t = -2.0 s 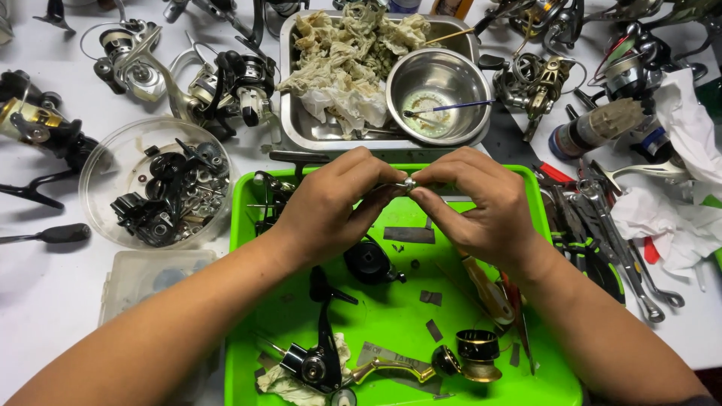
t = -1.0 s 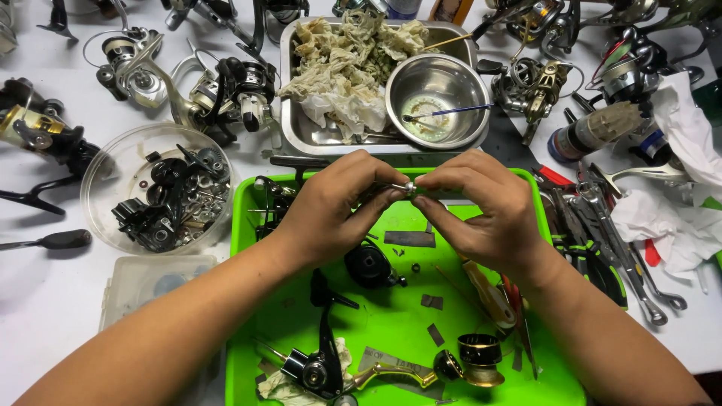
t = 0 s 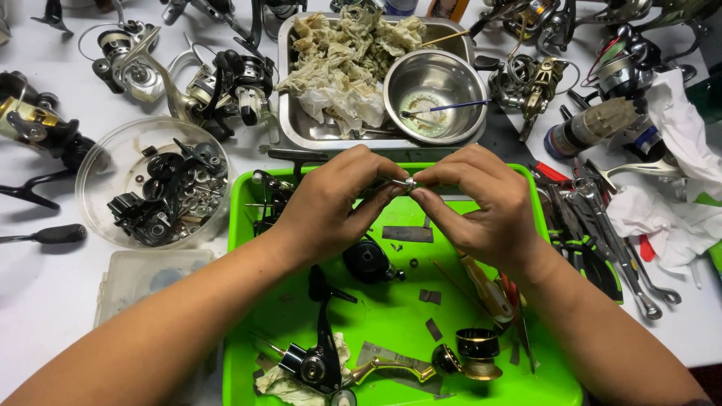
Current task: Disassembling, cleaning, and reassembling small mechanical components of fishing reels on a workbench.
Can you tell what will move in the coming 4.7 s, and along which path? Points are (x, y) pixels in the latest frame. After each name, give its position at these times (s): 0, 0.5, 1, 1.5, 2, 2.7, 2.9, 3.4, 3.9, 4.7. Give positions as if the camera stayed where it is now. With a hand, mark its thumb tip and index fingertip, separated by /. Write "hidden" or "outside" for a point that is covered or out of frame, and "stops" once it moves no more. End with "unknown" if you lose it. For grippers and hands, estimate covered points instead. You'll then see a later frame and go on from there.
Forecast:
curved silver bail wire: (398, 183) (400, 184) (399, 186) (401, 186) (405, 187) (412, 191) (414, 191) (395, 248) (410, 232) (418, 225)
small silver line roller: (410, 183) (411, 184) (410, 186) (413, 189) (421, 190) (458, 173) (448, 179) (436, 178) (432, 173) (428, 176)
left hand: (400, 183)/(407, 175) (396, 186)/(404, 178) (396, 187)/(404, 182) (405, 189)/(412, 180) (402, 182)/(412, 179) (404, 188)/(416, 190) (406, 189)/(421, 188) (405, 188)/(422, 184) (407, 193)/(425, 180) (409, 199)/(426, 183)
right hand: (417, 184)/(416, 177) (422, 176)/(413, 181) (419, 181)/(416, 181) (415, 192)/(418, 186) (422, 192)/(425, 186) (467, 171)/(448, 171) (459, 183)/(445, 170) (448, 180)/(437, 168) (443, 172)/(431, 163) (441, 172)/(431, 162)

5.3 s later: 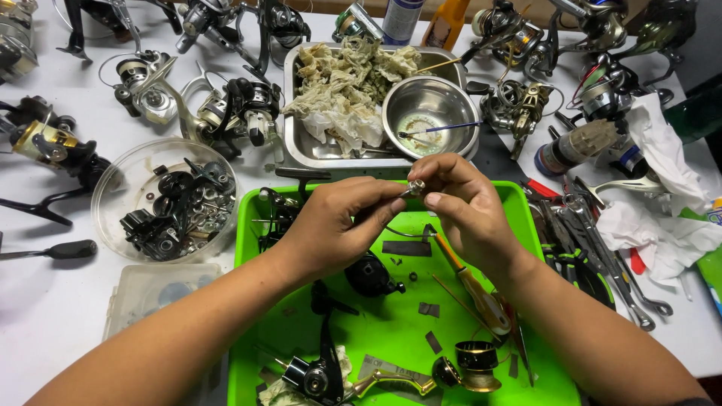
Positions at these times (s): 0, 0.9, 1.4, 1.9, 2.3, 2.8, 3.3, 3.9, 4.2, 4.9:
curved silver bail wire: (402, 232) (403, 201) (402, 206) (404, 208) (406, 208) (405, 207) (404, 207) (403, 220) (411, 215) (402, 226)
small silver line roller: (416, 187) (411, 196) (409, 203) (410, 205) (410, 205) (410, 204) (409, 204) (429, 189) (419, 191) (415, 195)
left hand: (399, 197)/(419, 187) (400, 201)/(412, 201) (396, 207)/(406, 206) (398, 211)/(398, 212) (398, 213)/(398, 213) (398, 209)/(398, 209) (397, 209)/(394, 210) (399, 203)/(412, 200) stops
right hand: (431, 199)/(424, 178) (424, 206)/(419, 181) (417, 206)/(417, 190) (413, 206)/(417, 199) (416, 205)/(417, 202) (415, 205)/(419, 199) (414, 203)/(417, 197) (430, 191)/(426, 181) (424, 194)/(421, 185) (429, 198)/(421, 163)

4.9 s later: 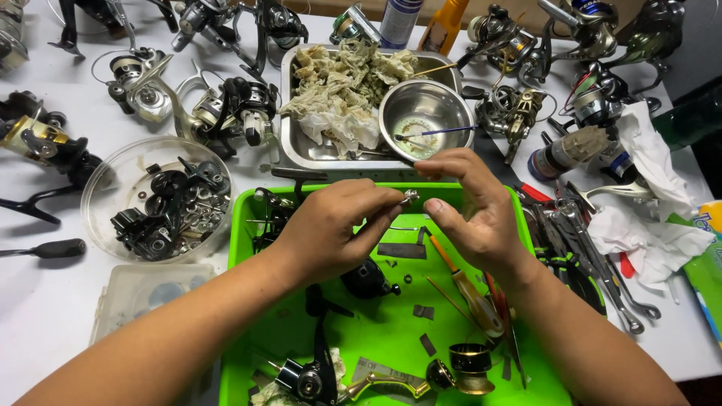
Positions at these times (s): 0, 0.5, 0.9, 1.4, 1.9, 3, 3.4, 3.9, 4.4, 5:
curved silver bail wire: (399, 228) (399, 205) (399, 207) (400, 208) (400, 206) (403, 214) (409, 224) (409, 221) (411, 224) (398, 236)
small silver line roller: (412, 196) (407, 197) (405, 202) (405, 204) (405, 203) (410, 211) (414, 222) (414, 218) (415, 222) (408, 211)
left hand: (399, 205)/(411, 202) (396, 207)/(404, 205) (392, 209)/(396, 209) (390, 212)/(392, 212) (391, 211)/(391, 211) (392, 217)/(393, 218) (395, 232)/(395, 228) (395, 227)/(401, 221) (396, 230)/(404, 225) (390, 219)/(403, 219)
right hand: (426, 200)/(418, 165) (415, 206)/(414, 191) (408, 203)/(412, 195) (408, 203)/(411, 200) (408, 203)/(410, 201) (442, 161)/(440, 151) (358, 123)/(351, 100) (342, 117)/(350, 115) (365, 111)/(360, 114) (407, 192)/(381, 180)

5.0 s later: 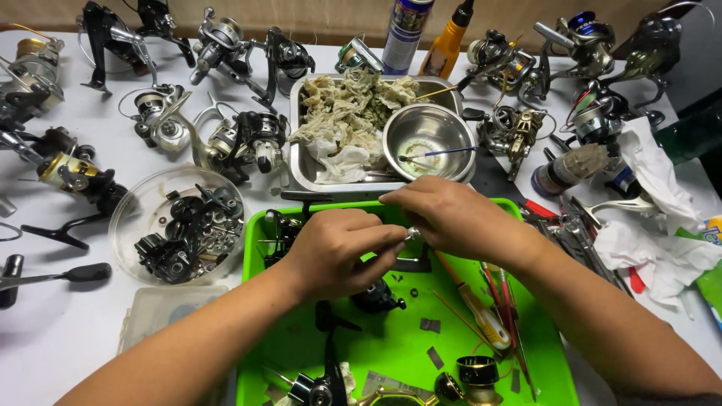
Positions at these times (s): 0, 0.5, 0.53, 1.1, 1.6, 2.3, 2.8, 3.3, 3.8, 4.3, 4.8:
curved silver bail wire: (404, 258) (391, 256) (391, 256) (371, 258) (374, 245) (387, 233) (381, 206) (368, 191) stops
small silver line roller: (413, 233) (396, 211) (395, 209) (387, 199) (386, 194) (395, 204) (392, 201) (404, 218) (404, 218) stops
left hand: (395, 242)/(408, 241) (386, 222)/(400, 216) (385, 220)/(399, 215) (372, 202)/(392, 209) (370, 198)/(389, 206) (385, 207)/(399, 203) (388, 214)/(393, 198) (401, 233)/(402, 217) (398, 227)/(405, 211) (401, 229)/(407, 214) (400, 230)/(406, 218)
right hand: (412, 214)/(388, 203) (401, 219)/(380, 197) (402, 218)/(381, 196) (427, 170)/(414, 149) (387, 209)/(381, 168) (390, 211)/(386, 196) (408, 199)/(401, 182) (423, 210)/(423, 203) (422, 214)/(414, 209) (415, 216)/(412, 216) (415, 219)/(413, 219)

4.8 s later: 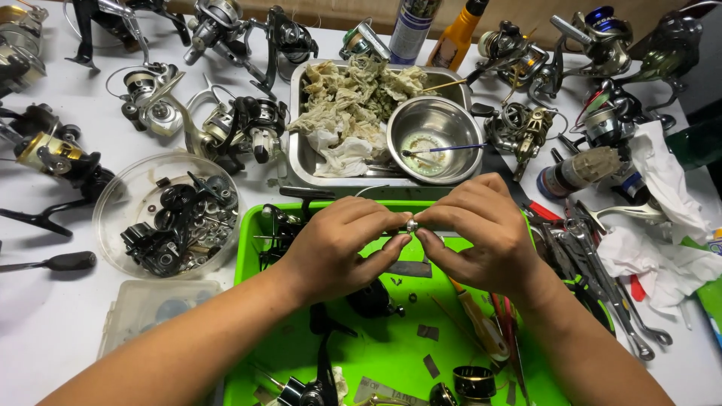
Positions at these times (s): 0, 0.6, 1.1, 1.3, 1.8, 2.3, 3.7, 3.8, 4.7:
curved silver bail wire: (368, 189) (366, 159) (363, 158) (362, 158) (362, 158) (365, 159) (387, 193) stops
small silver line roller: (411, 226) (411, 223) (411, 220) (411, 220) (410, 220) (412, 225) (424, 265) stops
left hand: (403, 233)/(411, 220) (402, 222)/(405, 221) (403, 217)/(405, 218) (403, 216)/(405, 218) (402, 216)/(404, 217) (403, 220)/(407, 221) (415, 260)/(420, 255) (415, 259)/(415, 254) (415, 256)/(413, 255)
right hand: (420, 222)/(418, 222) (419, 219)/(416, 222) (417, 216)/(417, 220) (420, 215)/(414, 218) (414, 219)/(415, 219) (434, 198)/(430, 191) (359, 98)/(368, 107) (362, 99)/(351, 92) (354, 107)/(360, 108)

